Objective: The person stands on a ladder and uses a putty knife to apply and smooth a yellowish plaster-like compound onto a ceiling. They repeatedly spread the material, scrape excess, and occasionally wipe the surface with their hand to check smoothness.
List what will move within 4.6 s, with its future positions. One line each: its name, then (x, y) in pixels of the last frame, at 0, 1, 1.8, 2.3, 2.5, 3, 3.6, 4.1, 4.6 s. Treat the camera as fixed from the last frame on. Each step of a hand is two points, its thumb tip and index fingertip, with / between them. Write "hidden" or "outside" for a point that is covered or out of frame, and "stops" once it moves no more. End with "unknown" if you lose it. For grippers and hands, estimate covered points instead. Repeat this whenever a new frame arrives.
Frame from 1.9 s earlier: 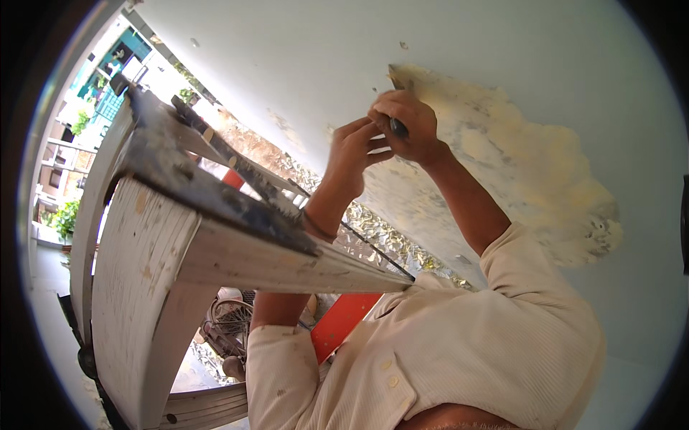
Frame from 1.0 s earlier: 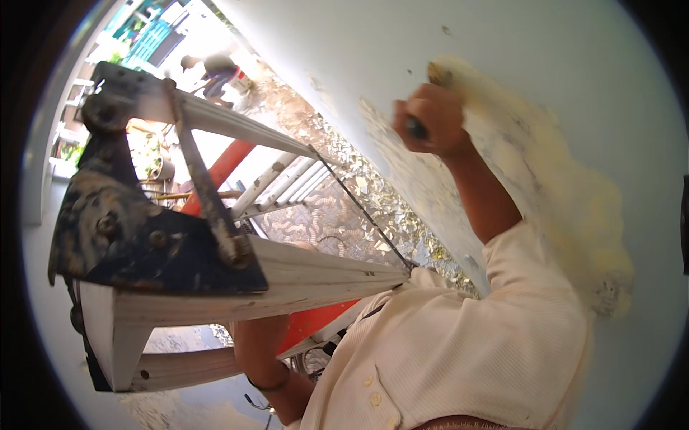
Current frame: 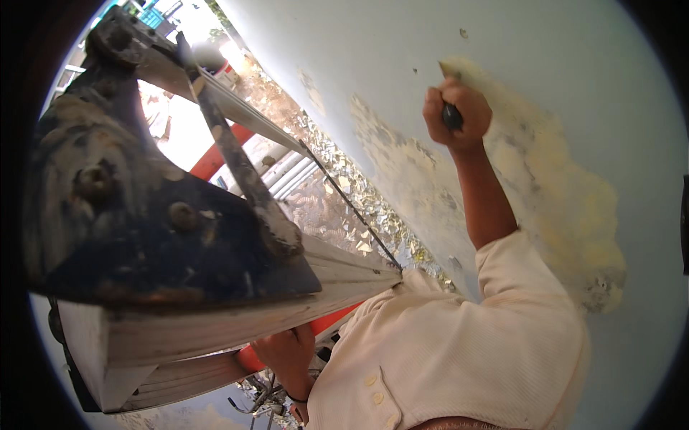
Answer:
metal putty knife with black and orange handle: (450, 90) (423, 129) (450, 255) (480, 228) (476, 210) (477, 218) (482, 211) (491, 210) (482, 180)
left hand: (294, 303)/(286, 306) (296, 300)/(281, 293) (285, 291)/(269, 278) (273, 287)/(262, 275) (270, 286)/(263, 276) (270, 287)/(263, 279) (272, 288)/(265, 279) (280, 291)/(271, 279) (278, 292)/(266, 281)
right hand: (416, 86)/(433, 100) (401, 125)/(410, 129) (455, 266)/(455, 262) (479, 242)/(480, 232) (475, 224)/(476, 213) (476, 232)/(478, 221) (481, 226)/(484, 215) (491, 227)/(492, 214) (484, 199)/(483, 187)

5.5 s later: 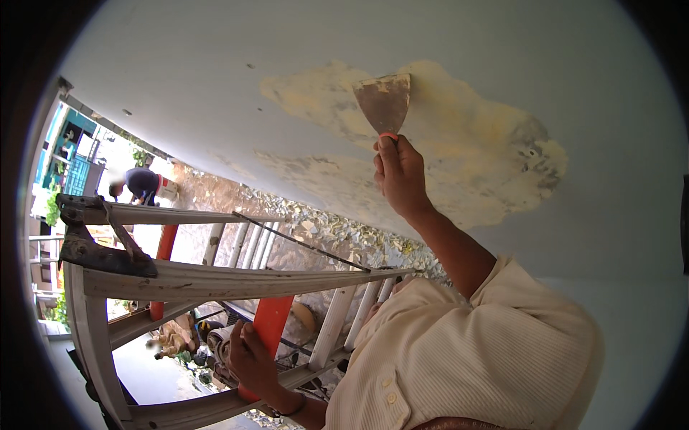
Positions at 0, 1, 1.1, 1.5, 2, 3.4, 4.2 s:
metal putty knife with black and orange handle: (385, 120) (371, 98) (361, 97) (333, 85) (352, 112) (331, 102) (302, 107)
left hand: (245, 324)/(238, 321) (247, 324)/(239, 321) (248, 323)/(240, 321) (249, 325)/(241, 323) (252, 328)/(241, 325) (292, 342)/(254, 325) (295, 342)/(256, 327)
right hand: (382, 140)/(375, 153) (366, 119)/(365, 134) (355, 120)/(357, 133) (330, 107)/(335, 119) (346, 130)/(346, 144) (336, 121)/(329, 116) (308, 124)/(301, 125)

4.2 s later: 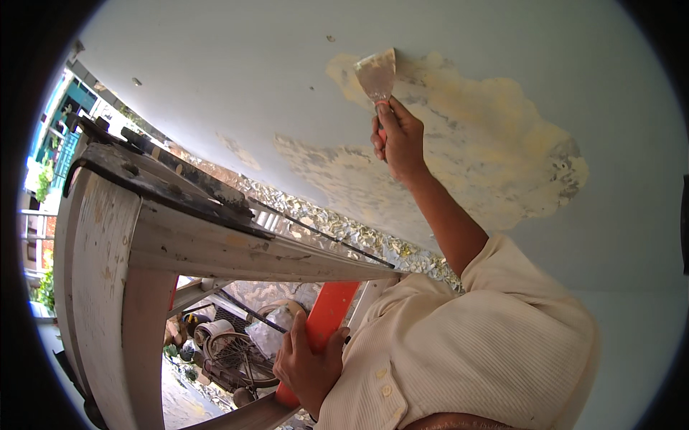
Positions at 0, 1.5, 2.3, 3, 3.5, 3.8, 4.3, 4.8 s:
metal putty knife with black and orange handle: (379, 90) (376, 93) (348, 78) (347, 90) (428, 115) (492, 152) (509, 151) (511, 152)
left hand: (345, 331)/(298, 316) (346, 334)/(303, 315) (345, 334)/(304, 317) (331, 327)/(292, 316) (397, 290)/(378, 266) (481, 207)/(472, 167) (508, 160)/(507, 165) (503, 162)/(508, 171)
right hand: (384, 108)/(373, 107) (370, 106)/(366, 114) (345, 90)/(342, 101) (342, 102)/(340, 113) (421, 136)/(417, 137) (492, 173)/(482, 166) (507, 176)/(494, 169) (508, 175)/(495, 170)

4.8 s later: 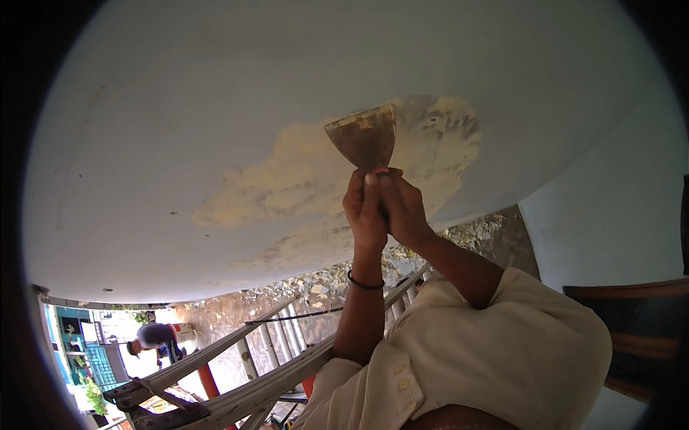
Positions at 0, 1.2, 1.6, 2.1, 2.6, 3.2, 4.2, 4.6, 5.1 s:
metal putty knife with black and orange handle: (369, 154) (366, 151) (361, 144) (363, 145) (366, 161) (349, 147) (326, 159) (335, 150) (333, 131)
left hand: (366, 175)/(383, 173) (363, 164)/(385, 170) (358, 159)/(381, 165) (361, 164)/(381, 168) (363, 173)/(385, 178) (343, 166)/(363, 172) (320, 174)/(338, 181) (328, 164)/(349, 172) (331, 151)/(354, 156)
right hand: (383, 179)/(372, 182) (383, 178)/(375, 185) (380, 172)/(371, 179) (378, 171)/(370, 179) (381, 177)/(376, 185) (361, 176)/(352, 182) (336, 186)/(325, 194) (345, 177)/(332, 184) (351, 160)/(342, 165)

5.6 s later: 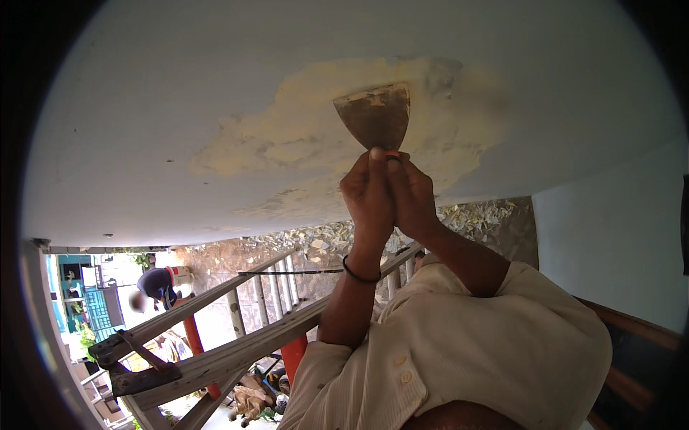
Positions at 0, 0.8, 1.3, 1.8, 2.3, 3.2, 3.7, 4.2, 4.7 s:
metal putty knife with black and orange handle: (380, 133) (390, 113) (386, 107) (394, 110) (373, 84) (327, 101) (323, 136) (309, 134) (311, 121)
left hand: (376, 148)/(393, 159) (386, 126)/(404, 138) (381, 125)/(404, 134) (386, 123)/(410, 133) (371, 107)/(404, 114) (321, 124)/(329, 110) (357, 163)/(323, 143) (338, 159)/(321, 137) (337, 152)/(325, 130)
right hand: (392, 159)/(380, 161) (402, 140)/(389, 145) (400, 138)/(389, 143) (408, 136)/(399, 141) (395, 123)/(388, 128) (360, 146)/(353, 140) (348, 173)/(337, 138) (336, 170)/(327, 136) (337, 161)/(329, 125)

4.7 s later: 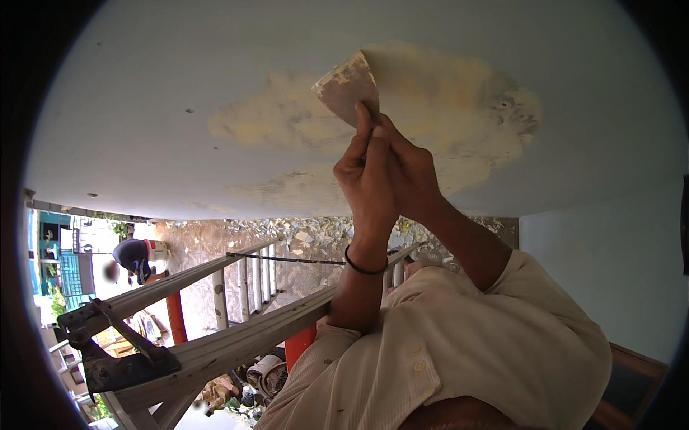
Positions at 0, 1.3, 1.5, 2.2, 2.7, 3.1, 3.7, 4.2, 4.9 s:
metal putty knife with black and orange handle: (357, 103) (351, 100) (363, 111) (364, 106) (306, 76) (346, 107) (346, 111) (333, 99) (292, 94)
left hand: (379, 139)/(365, 116) (373, 128)/(356, 105) (376, 132)/(357, 110) (378, 129)/(360, 105) (341, 107)/(320, 79) (364, 131)/(347, 107) (360, 132)/(342, 107) (341, 118)/(327, 95) (324, 127)/(307, 106)
right hand: (378, 147)/(375, 111) (375, 141)/(371, 109) (380, 145)/(376, 113) (384, 144)/(380, 111) (343, 122)/(337, 90) (364, 150)/(365, 116) (361, 149)/(361, 115) (349, 140)/(348, 107) (325, 130)/(314, 100)

